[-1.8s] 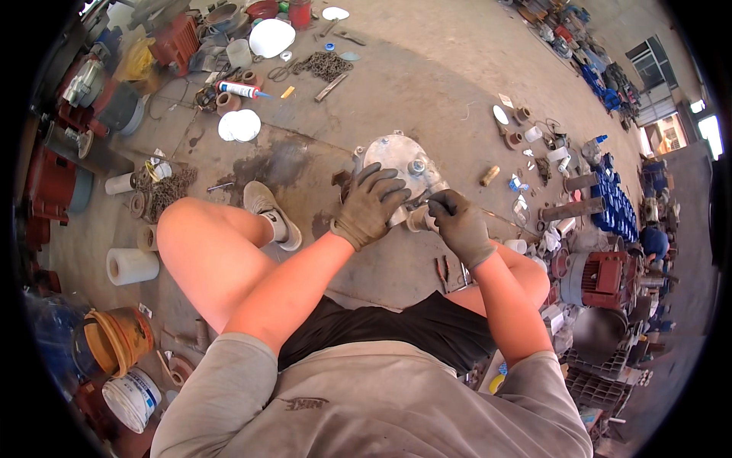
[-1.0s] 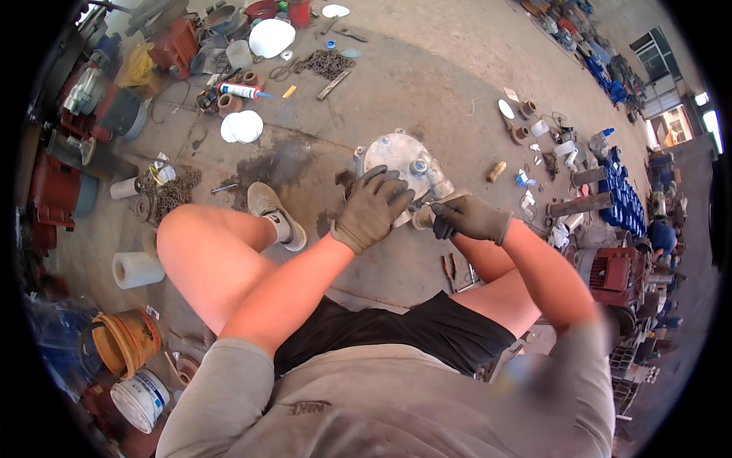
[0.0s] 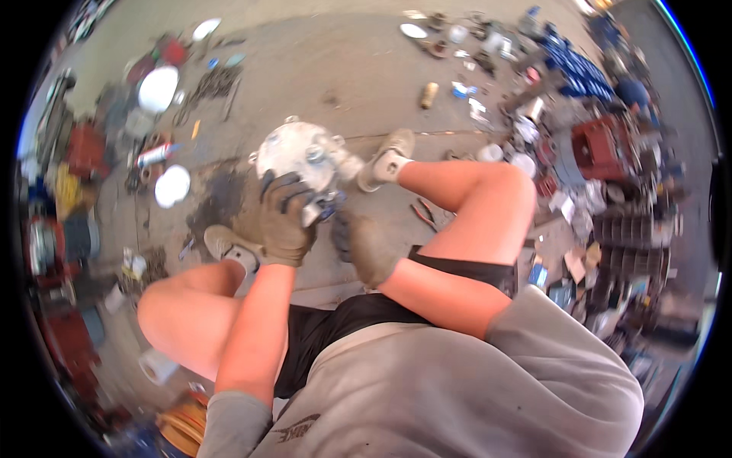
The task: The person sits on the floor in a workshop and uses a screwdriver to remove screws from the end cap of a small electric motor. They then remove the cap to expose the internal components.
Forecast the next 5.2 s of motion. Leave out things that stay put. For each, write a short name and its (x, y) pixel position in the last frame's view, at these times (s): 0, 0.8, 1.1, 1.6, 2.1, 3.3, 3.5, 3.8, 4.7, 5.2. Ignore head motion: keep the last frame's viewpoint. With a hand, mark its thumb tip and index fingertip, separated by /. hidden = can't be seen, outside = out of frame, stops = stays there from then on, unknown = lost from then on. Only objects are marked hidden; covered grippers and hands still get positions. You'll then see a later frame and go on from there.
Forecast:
small electric motor with pump head: (300, 172) (309, 178) (290, 178) (291, 172) (302, 184) (358, 164) (349, 175) (347, 161) (343, 123) (316, 123)
left hand: (315, 206)/(309, 194) (285, 210)/(273, 184) (280, 205)/(260, 171) (273, 207)/(258, 173) (299, 197)/(252, 181) (344, 133)/(329, 139) (355, 155)/(332, 152) (363, 151)/(337, 137) (330, 62)/(324, 54) (273, 66)/(267, 65)
right hand: (338, 200)/(340, 225) (513, 223)/(513, 207) (468, 301)/(461, 303) (482, 265)/(481, 261) (284, 129)/(314, 98) (372, 185)/(389, 151) (388, 167)/(391, 145) (401, 167)/(409, 137) (347, 54)/(346, 43) (286, 39)/(292, 52)

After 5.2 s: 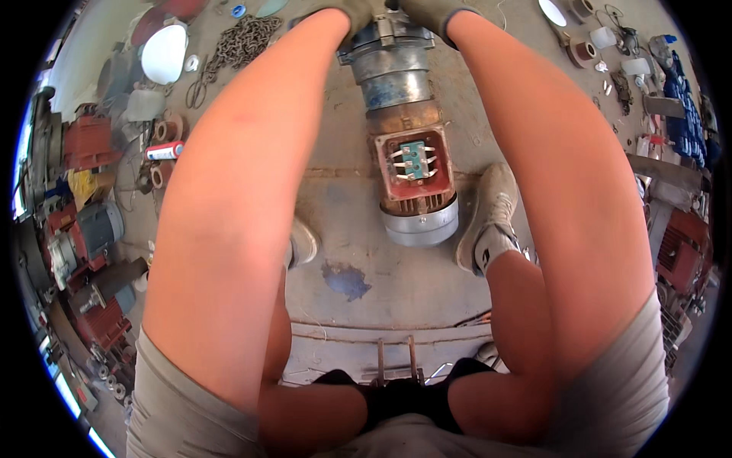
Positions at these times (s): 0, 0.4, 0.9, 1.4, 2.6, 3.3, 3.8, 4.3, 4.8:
small electric motor with pump head: (405, 132) (399, 114) stops
green and yellow screwdriver: (330, 367) (330, 367) (330, 367) (341, 371) outside outside outside outside outside
left hand: (343, 19)/(333, 13) (262, 166)/(263, 144) (305, 375)/(290, 362) (334, 350)/(339, 359) (229, 441)/(224, 428) unknown
right hand: outside/(380, 2) (448, 25)/(468, 1) (431, 272)/(424, 249) (542, 331)/(548, 314) outside (503, 456)/(519, 423) (481, 452)/(491, 422) (475, 448)/(486, 416) (475, 444)/(491, 412)

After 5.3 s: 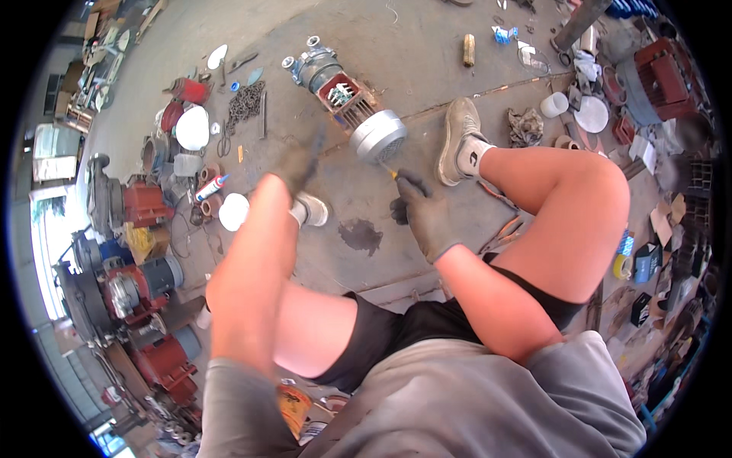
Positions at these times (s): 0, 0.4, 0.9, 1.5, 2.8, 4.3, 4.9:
green and yellow screwdriver: (396, 176) (413, 200) (406, 225) (469, 189) (649, 71) (547, 41) (406, 73)
left hand: (318, 125)/(321, 155) (352, 121)/(352, 140) (374, 118)/(373, 131) (352, 232)/(371, 184) (328, 338)/(328, 346) (279, 289)/(263, 289) (277, 290)/(275, 299)
right hand: (400, 187)/(399, 176) (402, 196)/(405, 194) (415, 196)/(415, 207) (481, 155)/(470, 149) (636, 23)/(639, 42) (556, 77)/(536, 33) (411, 60)/(411, 50)

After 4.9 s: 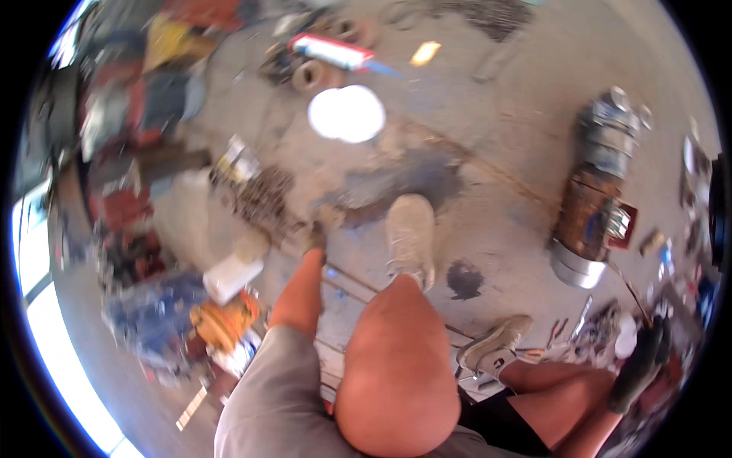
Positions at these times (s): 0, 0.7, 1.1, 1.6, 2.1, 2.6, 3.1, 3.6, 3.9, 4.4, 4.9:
small electric motor with pump head: (597, 195) (597, 179) (596, 185) (598, 189) (600, 205) (601, 205) (599, 206) (601, 199) (593, 187) stops
green and yellow screwdriver: (647, 318) outside (536, 404) (540, 323) (557, 292) (575, 270) (563, 276) (577, 262) (552, 267) (550, 266) (547, 275)
left hand: (323, 218)/(312, 222) (607, 266)/(624, 243) (611, 246)/(628, 235) (609, 223)/(627, 219) (618, 226)/(629, 227) (620, 227)/(630, 224) (618, 227)/(629, 226) (613, 234)/(627, 229) (606, 233)/(622, 221) (605, 241)/(620, 224) (606, 241)/(622, 224)
right hand: (655, 339)/(664, 322) outside (537, 426)/(543, 411) (547, 324)/(547, 321) (560, 298)/(560, 294) (583, 271)/(574, 263) (570, 287)/(566, 277) (584, 260)/(569, 252) (562, 278)/(556, 268) (555, 273)/(554, 267) (554, 283)/(552, 274)

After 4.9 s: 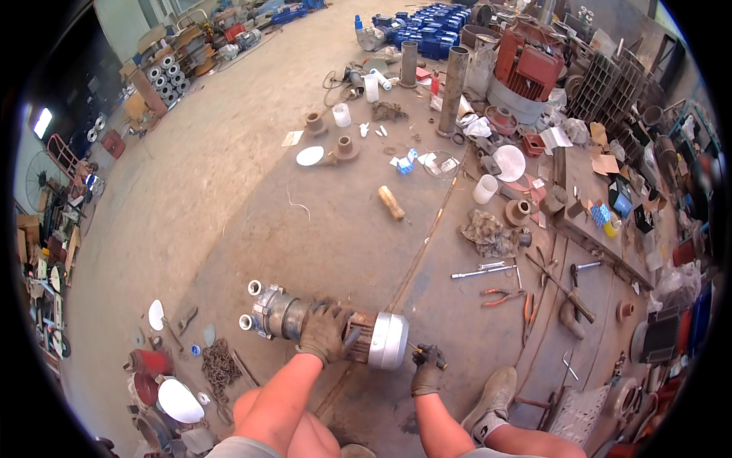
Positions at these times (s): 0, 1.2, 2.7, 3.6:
green and yellow screwdriver: (423, 353) (422, 337) (412, 352) (505, 387)
right hand: (432, 343)/(424, 345) (428, 320)/(423, 329) (423, 346)/(411, 346) (489, 390)/(502, 378)

